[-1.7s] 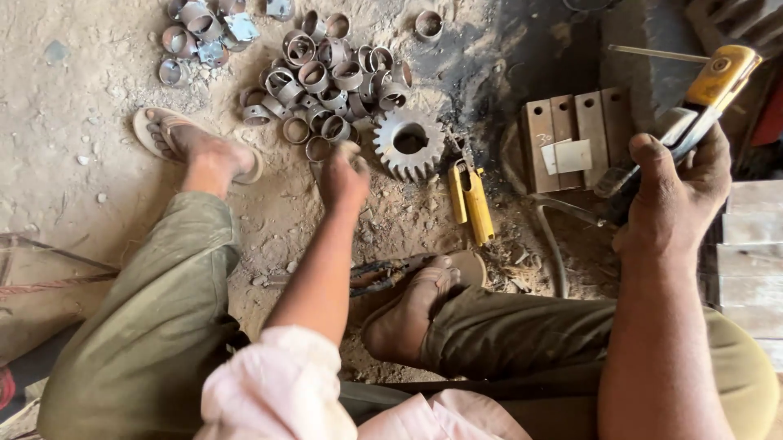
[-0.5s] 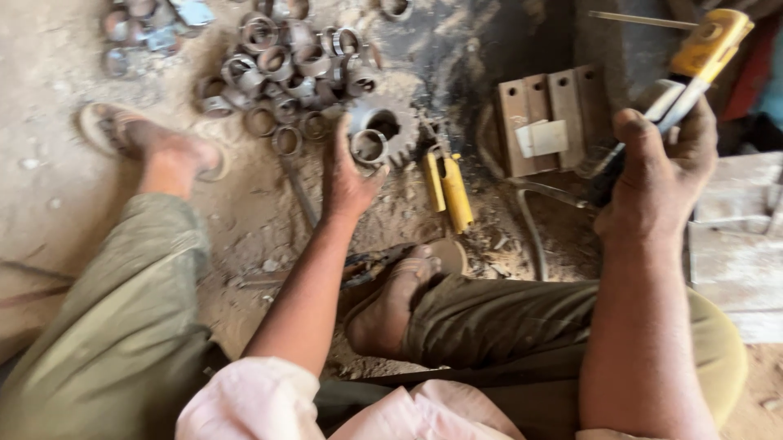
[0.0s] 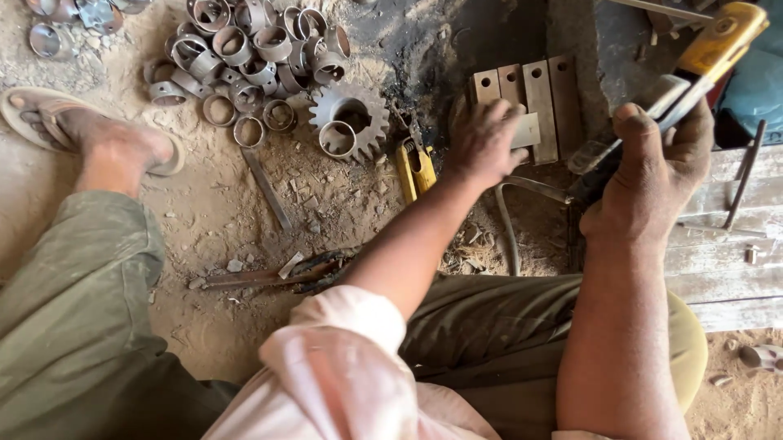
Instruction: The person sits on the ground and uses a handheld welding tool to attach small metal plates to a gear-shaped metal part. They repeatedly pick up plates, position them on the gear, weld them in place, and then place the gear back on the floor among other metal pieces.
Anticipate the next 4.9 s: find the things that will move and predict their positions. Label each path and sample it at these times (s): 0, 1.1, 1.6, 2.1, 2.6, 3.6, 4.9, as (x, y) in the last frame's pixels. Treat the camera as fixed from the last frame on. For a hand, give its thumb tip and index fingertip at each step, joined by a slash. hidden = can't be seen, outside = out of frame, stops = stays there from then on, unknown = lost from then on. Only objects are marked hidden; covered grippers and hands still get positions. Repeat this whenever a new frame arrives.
yellow welding electrode holder: (685, 83) (616, 90) (603, 97) (599, 98) (601, 97) (580, 107) (403, 145)
short steel ring: (338, 138) (315, 157) (312, 157) (309, 158) (310, 159) hidden hidden
small square metal plate: (524, 130) (321, 145) (319, 143) (317, 144) (318, 145) (322, 150) (322, 150)
flat narrow metal bar: (267, 189) (267, 189) (267, 189) (267, 189) (267, 189) (267, 189) (295, 111)
left hand: (520, 154)/(514, 105) (337, 159)/(301, 120) (338, 164)/(297, 116) (337, 164)/(295, 117) (338, 163)/(296, 118) (312, 245)/(305, 229) (297, 106)/(295, 102)
right hand: (625, 115)/(671, 79) (569, 123)/(604, 85) (562, 132)/(586, 109) (558, 133)/(580, 109) (559, 134)/(583, 105) (535, 133)/(571, 96) (381, 191)/(428, 129)

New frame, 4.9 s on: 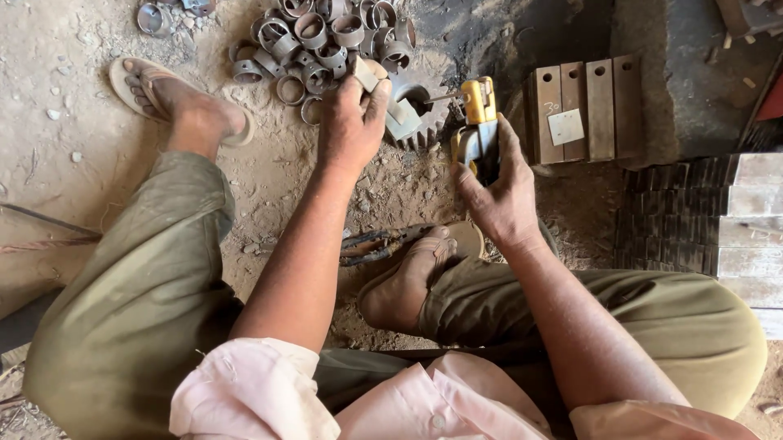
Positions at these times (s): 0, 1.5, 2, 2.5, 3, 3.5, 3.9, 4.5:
yellow welding electrode holder: (480, 125) (466, 131) (480, 122) (426, 184) (414, 182) stops
flat narrow metal bar: (377, 89) (377, 61) (385, 71) (390, 66) stops
left hand: (385, 83)/(381, 80) (393, 84)/(386, 86) (392, 84)/(384, 76) (399, 77)/(389, 82) (403, 76)/(398, 78) stops
right hand: (454, 165)/(504, 112) (445, 173)/(479, 118) (453, 164)/(481, 121) (437, 213)/(429, 158) (427, 214)/(413, 159) (428, 215)/(414, 158) (428, 215)/(415, 156) (423, 208)/(414, 157)

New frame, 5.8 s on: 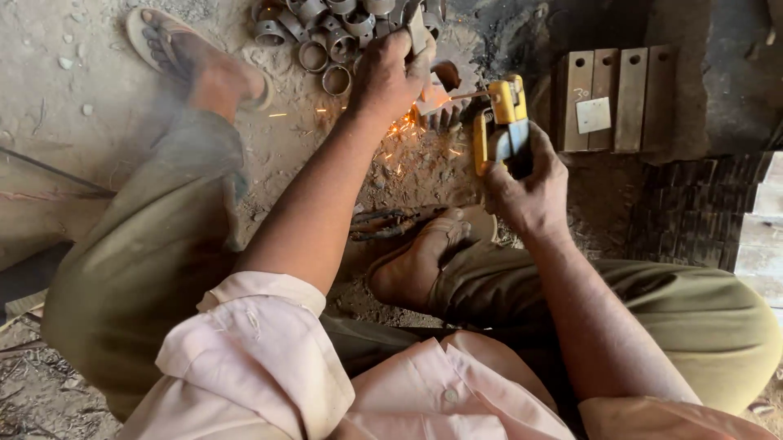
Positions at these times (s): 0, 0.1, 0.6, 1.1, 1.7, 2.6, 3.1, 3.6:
yellow welding electrode holder: (510, 125) (499, 128) (486, 129) (511, 108) (478, 112) (471, 111) (528, 85) (584, 70)
flat narrow metal bar: (418, 35) (420, 35) (423, 35) (412, 44) (402, 101) (395, 93) (401, 78) hidden
left hand: (427, 51)/(424, 46) (428, 50)/(424, 47) (431, 49)/(424, 41) (422, 55)/(413, 44) (406, 102)/(404, 95) (408, 100)/(406, 89) (404, 79)/(401, 73) (356, 158)/(329, 122)
right hand: (492, 162)/(520, 121) (485, 165)/(518, 120) (468, 170)/(493, 126) (484, 149)/(510, 102) (452, 166)/(501, 89) (456, 170)/(490, 84) (479, 141)/(555, 73) (521, 124)/(605, 61)

